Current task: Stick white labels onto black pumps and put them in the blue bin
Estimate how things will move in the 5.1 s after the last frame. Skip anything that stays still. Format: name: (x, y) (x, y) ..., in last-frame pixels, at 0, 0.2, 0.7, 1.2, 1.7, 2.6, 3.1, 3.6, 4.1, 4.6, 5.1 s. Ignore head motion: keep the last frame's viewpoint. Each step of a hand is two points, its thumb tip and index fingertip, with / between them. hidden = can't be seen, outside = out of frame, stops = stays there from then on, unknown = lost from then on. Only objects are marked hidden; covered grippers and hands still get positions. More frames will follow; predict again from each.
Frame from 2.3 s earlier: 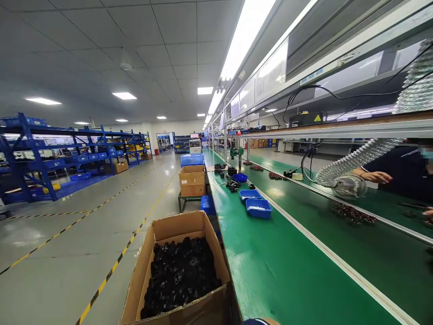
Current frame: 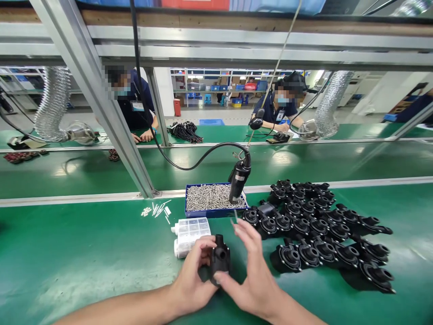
black pump: (220, 260) (221, 263) (232, 315) (232, 315) (232, 315) (232, 315) (232, 315) (232, 315) (232, 315) (232, 315) hidden
black pump: (250, 218) (250, 218) (249, 226) (219, 261) (214, 253) (215, 254) (215, 255) (215, 255) (215, 256) (218, 260) (208, 288)
small white label: hidden hidden hidden (235, 215) (216, 268) (216, 267) (220, 270) (217, 269) (216, 269) hidden hidden
small white label: (235, 215) (229, 213) (263, 193) (240, 213) (222, 229) (222, 240) (225, 225) (224, 226) (238, 218) (253, 209) (269, 200)
left hand: (223, 274)/(216, 250) (228, 293)/(219, 248) outside/(241, 282) (225, 276)/(219, 242) (221, 261)/(214, 239) (218, 266)/(215, 241) (223, 269)/(216, 243) (221, 266)/(215, 242) (220, 267)/(215, 242) (224, 289)/(223, 254) (215, 307)/(225, 284)
right hand: (220, 266)/(232, 229) (221, 266)/(231, 228) (249, 219)/(253, 202) (237, 236)/(242, 219) (220, 255)/(223, 232) (222, 260)/(221, 244) (221, 256)/(226, 230) (219, 257)/(225, 231) (220, 260)/(223, 236) (212, 271)/(215, 227) (264, 225)/(268, 199)

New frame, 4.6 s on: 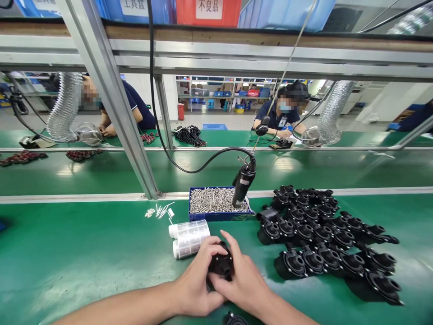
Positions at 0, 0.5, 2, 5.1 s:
black pump: (221, 263) (212, 289) (213, 314) hidden
black pump: (269, 232) (269, 230) (216, 255) outside
small white label: (257, 213) (273, 204) (219, 263) hidden
left hand: (227, 292)/(227, 257) (219, 308)/(229, 287) (225, 261)/(213, 240) unknown
right hand: (214, 274)/(218, 230) (268, 229)/(272, 204) (222, 255)/(227, 272) outside

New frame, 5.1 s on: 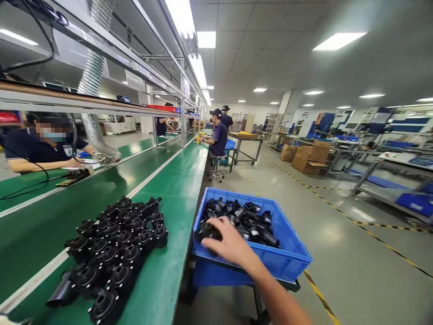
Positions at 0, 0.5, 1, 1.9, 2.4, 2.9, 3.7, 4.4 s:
black pump: (208, 233) (247, 212) hidden hidden hidden hidden hidden hidden
black pump: (106, 307) (106, 307) (106, 307) (106, 307) (106, 307) (106, 307) (106, 307) outside
right hand: (206, 244)/(206, 226) (241, 215)/(241, 206) outside outside outside outside unknown

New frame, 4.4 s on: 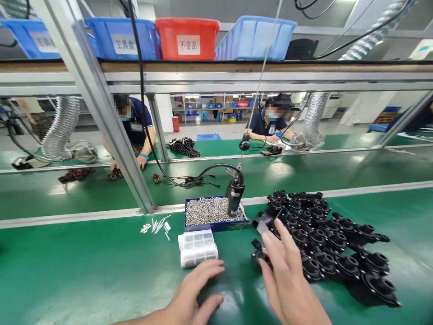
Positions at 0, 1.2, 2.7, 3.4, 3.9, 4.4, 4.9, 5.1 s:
black pump: (261, 259) (210, 268) (211, 273) (210, 272) (216, 283) (217, 306) outside outside
black pump: (279, 237) (279, 237) (279, 237) (279, 237) (279, 237) (276, 242) (242, 252) (220, 284)
small white label: (262, 228) (223, 233) (224, 233) (221, 234) (233, 225) (246, 216) (258, 207) (224, 224)
small white label: hidden (221, 228) (221, 228) (219, 229) (217, 231) (278, 200) (262, 204) (228, 223)
left hand: (217, 293)/(221, 266) (209, 280)/(206, 252) (213, 283)/(207, 257) (213, 283)/(208, 258) (212, 292)/(213, 269) outside/(228, 290) (213, 285)/(215, 258) (217, 290)/(217, 260)
right hand: (269, 262)/(263, 234) (218, 270)/(227, 238) (218, 274)/(225, 236) (219, 275)/(222, 240) (208, 288)/(215, 240) (266, 226)/(277, 201) (253, 235)/(262, 210) (229, 253)/(234, 228)

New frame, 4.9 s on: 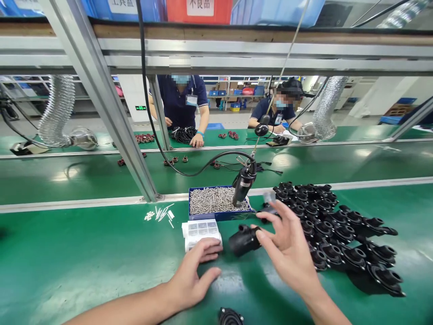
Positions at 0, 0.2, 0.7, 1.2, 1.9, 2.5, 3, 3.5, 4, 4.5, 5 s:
black pump: (245, 240) (223, 269) (211, 254) (211, 253) (212, 255) (213, 258) (212, 256) (212, 256) (214, 260) (251, 289) (244, 307)
small white label: (267, 198) (231, 214) (224, 259) (213, 269) (213, 268) (219, 267) (215, 271) (214, 270) (216, 275) hidden hidden
small white label: (272, 194) (235, 213) (230, 222) (220, 230) (221, 230) (223, 228) (220, 229) (221, 228) (224, 233) (226, 237) (275, 194)
left hand: (219, 272)/(221, 247) (222, 277)/(222, 248) (213, 264)/(212, 242) (216, 264)/(211, 240) (215, 265)/(211, 241) (217, 267)/(212, 244) (217, 267)/(211, 243) (217, 267)/(212, 244) (215, 272)/(214, 249) (222, 292)/(232, 271) (219, 278)/(227, 268)
right hand: (261, 226)/(271, 201) (236, 242)/(241, 218) (231, 248)/(233, 228) (218, 257)/(223, 233) (218, 258)/(223, 237) (221, 258)/(224, 234) (217, 259)/(223, 234) (217, 259)/(224, 234) (214, 270)/(219, 230) (268, 294)/(229, 239) (258, 215)/(271, 195)

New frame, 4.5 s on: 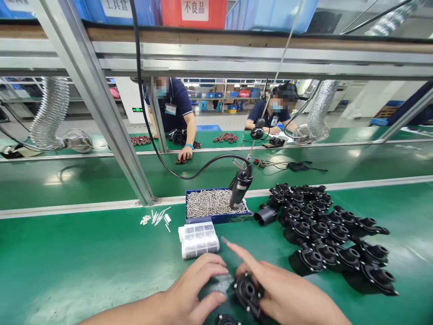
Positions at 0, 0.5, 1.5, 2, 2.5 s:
black pump: (249, 293) (242, 312) stops
black pump: (266, 215) (262, 217) (206, 255) (211, 262) (211, 262)
small white label: (224, 240) (272, 196) (223, 253) (214, 277) (213, 276)
left hand: (220, 297)/(229, 275) (217, 283)/(225, 273) (218, 271)/(203, 241) (219, 273)/(208, 250) (220, 273)/(208, 250)
right hand: (267, 297)/(227, 243) (255, 217)/(268, 197) (225, 250)/(226, 256) (211, 264)/(221, 277) (209, 266)/(220, 277)

